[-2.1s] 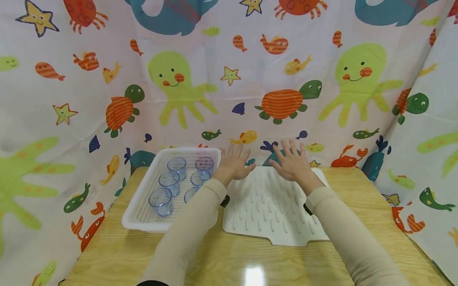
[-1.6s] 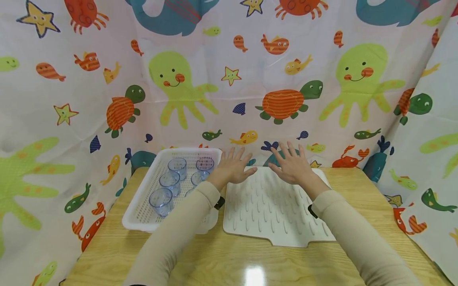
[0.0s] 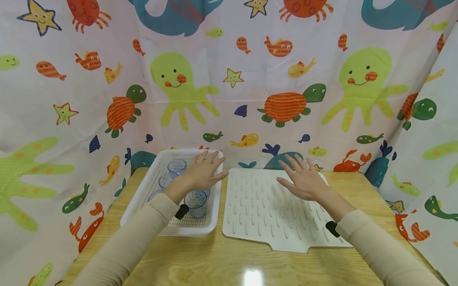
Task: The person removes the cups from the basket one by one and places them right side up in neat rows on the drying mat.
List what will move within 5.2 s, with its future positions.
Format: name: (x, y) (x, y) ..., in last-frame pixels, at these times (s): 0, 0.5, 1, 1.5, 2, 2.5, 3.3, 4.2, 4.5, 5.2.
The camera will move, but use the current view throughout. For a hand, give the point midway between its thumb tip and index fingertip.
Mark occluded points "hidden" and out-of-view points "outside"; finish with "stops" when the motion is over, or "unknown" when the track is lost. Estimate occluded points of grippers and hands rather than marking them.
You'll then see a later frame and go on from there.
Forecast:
right hand: (280, 170) (284, 176) (293, 185) (302, 189) (309, 195) (317, 200) (325, 212) (326, 216) (327, 216) unknown

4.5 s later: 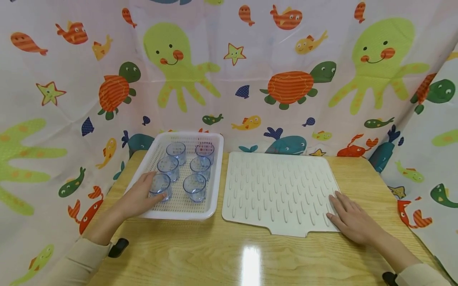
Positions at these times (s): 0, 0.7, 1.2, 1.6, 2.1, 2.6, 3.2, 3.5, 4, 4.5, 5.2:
clear blue cup: (161, 187) (161, 187) (161, 187) (161, 187) (161, 187) (161, 187) (170, 189) (170, 187) (170, 186) (172, 186) (177, 183)

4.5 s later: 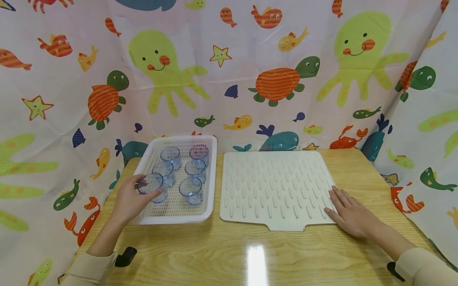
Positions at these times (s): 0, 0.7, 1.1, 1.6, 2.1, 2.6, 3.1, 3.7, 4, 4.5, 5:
clear blue cup: (152, 186) (153, 183) (157, 181) (162, 178) (169, 175) (179, 171) (189, 169) (197, 169) (202, 169) (211, 169) (221, 169)
left hand: (156, 181) (157, 178) (162, 175) (168, 172) (175, 169) (183, 165) (194, 163) (202, 162) (206, 163) (215, 163) (225, 164)

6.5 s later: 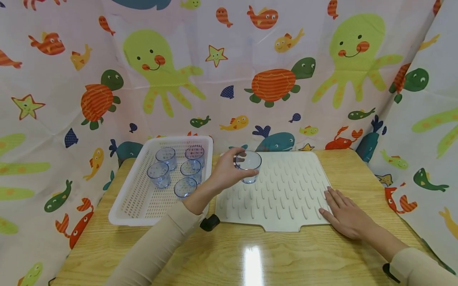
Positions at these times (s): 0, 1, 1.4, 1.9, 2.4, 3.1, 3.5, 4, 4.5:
clear blue cup: (248, 165) (263, 162) (269, 160) (278, 159) (286, 154) (292, 154) (292, 158) stops
left hand: (252, 160) (267, 156) (273, 155) (281, 153) (289, 148) (295, 148) stops

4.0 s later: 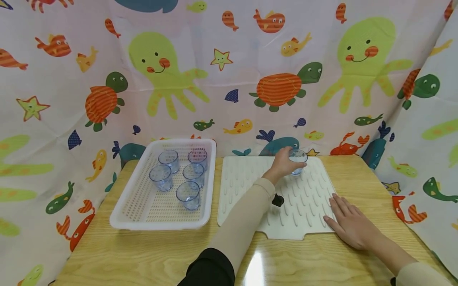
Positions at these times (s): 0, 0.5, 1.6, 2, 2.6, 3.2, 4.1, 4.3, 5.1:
left hand: (300, 155) (301, 155) (296, 155) (292, 157) (293, 159) (292, 162) (288, 167) (287, 169) (275, 175)

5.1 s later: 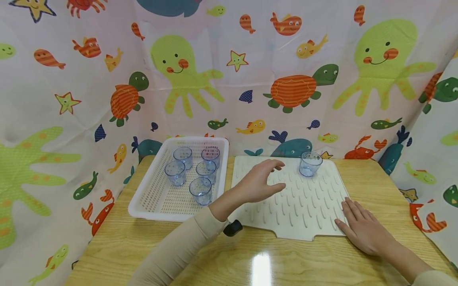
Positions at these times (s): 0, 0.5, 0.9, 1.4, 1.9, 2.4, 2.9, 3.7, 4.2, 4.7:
left hand: (286, 175) (268, 180) (246, 179) (226, 178) (214, 179) (209, 181) (205, 182) (202, 186) stops

